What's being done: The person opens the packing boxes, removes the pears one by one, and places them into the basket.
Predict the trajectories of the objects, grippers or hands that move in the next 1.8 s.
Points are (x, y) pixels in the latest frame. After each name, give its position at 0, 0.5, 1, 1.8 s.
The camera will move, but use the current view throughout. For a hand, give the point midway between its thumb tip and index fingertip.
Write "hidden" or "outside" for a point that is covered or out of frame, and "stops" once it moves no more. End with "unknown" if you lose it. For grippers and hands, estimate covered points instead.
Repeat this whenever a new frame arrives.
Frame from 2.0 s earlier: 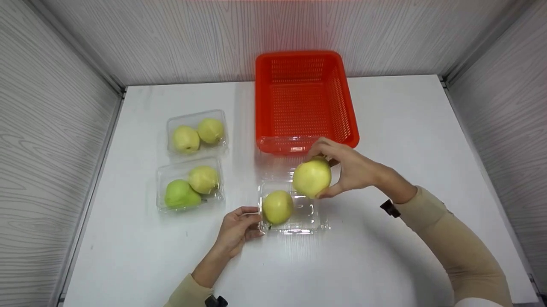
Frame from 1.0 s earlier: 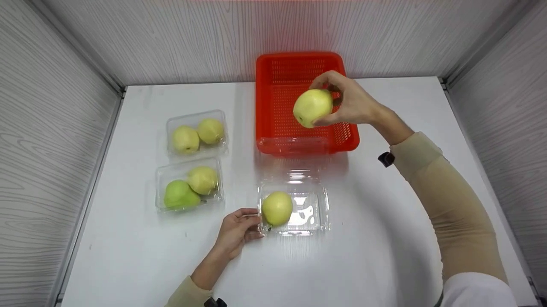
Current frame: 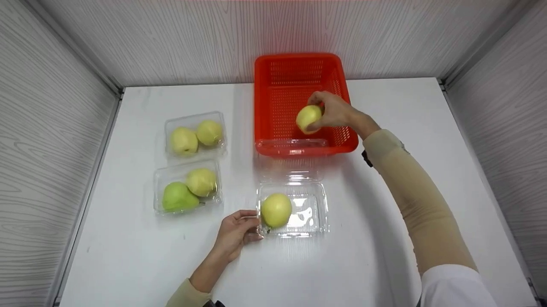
yellow pear: (309, 119) (303, 128) (299, 126) (284, 123)
right hand: (303, 114) (297, 124) (297, 115) (306, 99)

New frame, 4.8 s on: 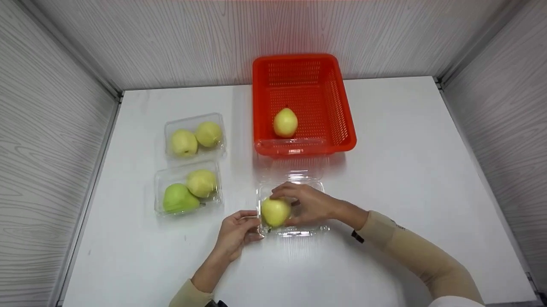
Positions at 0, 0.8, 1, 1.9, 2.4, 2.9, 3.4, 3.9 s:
yellow pear: (276, 211) (277, 212) (278, 211) (282, 204) (286, 198) (290, 186) (293, 164) (300, 131)
right hand: (272, 209) (270, 212) (272, 211) (278, 203) (282, 198) (287, 186) (290, 163) (295, 131)

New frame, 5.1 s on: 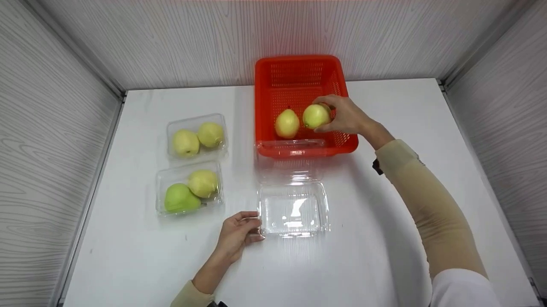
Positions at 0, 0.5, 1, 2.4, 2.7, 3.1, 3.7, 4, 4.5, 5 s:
yellow pear: (316, 117) (312, 126) (308, 132) (315, 133) stops
right hand: (310, 115) (306, 124) (301, 130) (319, 125) (327, 129) (333, 148) (327, 174) (323, 182) (317, 188) (321, 188)

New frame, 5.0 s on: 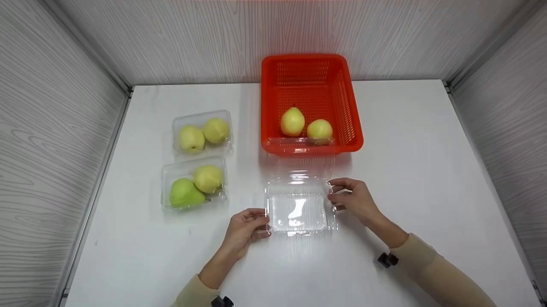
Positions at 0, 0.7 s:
open clear plastic clamshell box: (301, 195) (312, 195)
left hand: (265, 212) (277, 208)
right hand: (324, 186) (336, 186)

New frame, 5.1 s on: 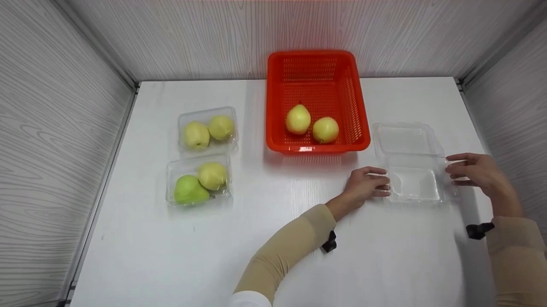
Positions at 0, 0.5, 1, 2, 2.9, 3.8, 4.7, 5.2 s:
left hand: (385, 173) (388, 167) (382, 166) (330, 171) (264, 173) (174, 170) (166, 189) (171, 190)
right hand: (440, 161) (442, 153) (446, 146) (410, 156) (341, 178) (279, 176) (240, 182) (229, 182)

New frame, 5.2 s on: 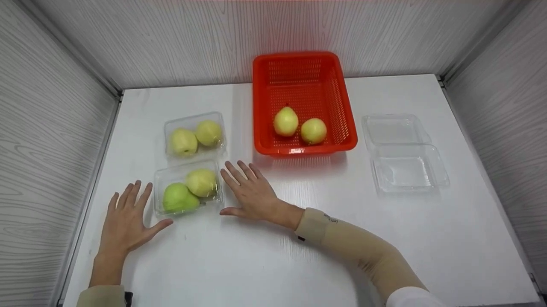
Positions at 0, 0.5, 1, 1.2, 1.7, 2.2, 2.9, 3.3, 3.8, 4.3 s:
clear box with green and yellow pears: (188, 188) (188, 188) (189, 187) (189, 187) (194, 190) (200, 192) (211, 196) (217, 197) (228, 198) (236, 199)
left hand: (159, 199) (161, 196) (161, 198) (162, 198) (165, 200) (171, 203) (182, 205) (189, 206) (200, 207) (208, 208)
right hand: (218, 188) (214, 189) (215, 187) (217, 187) (220, 189) (227, 191) (238, 194) (246, 195) (257, 198) (265, 198)

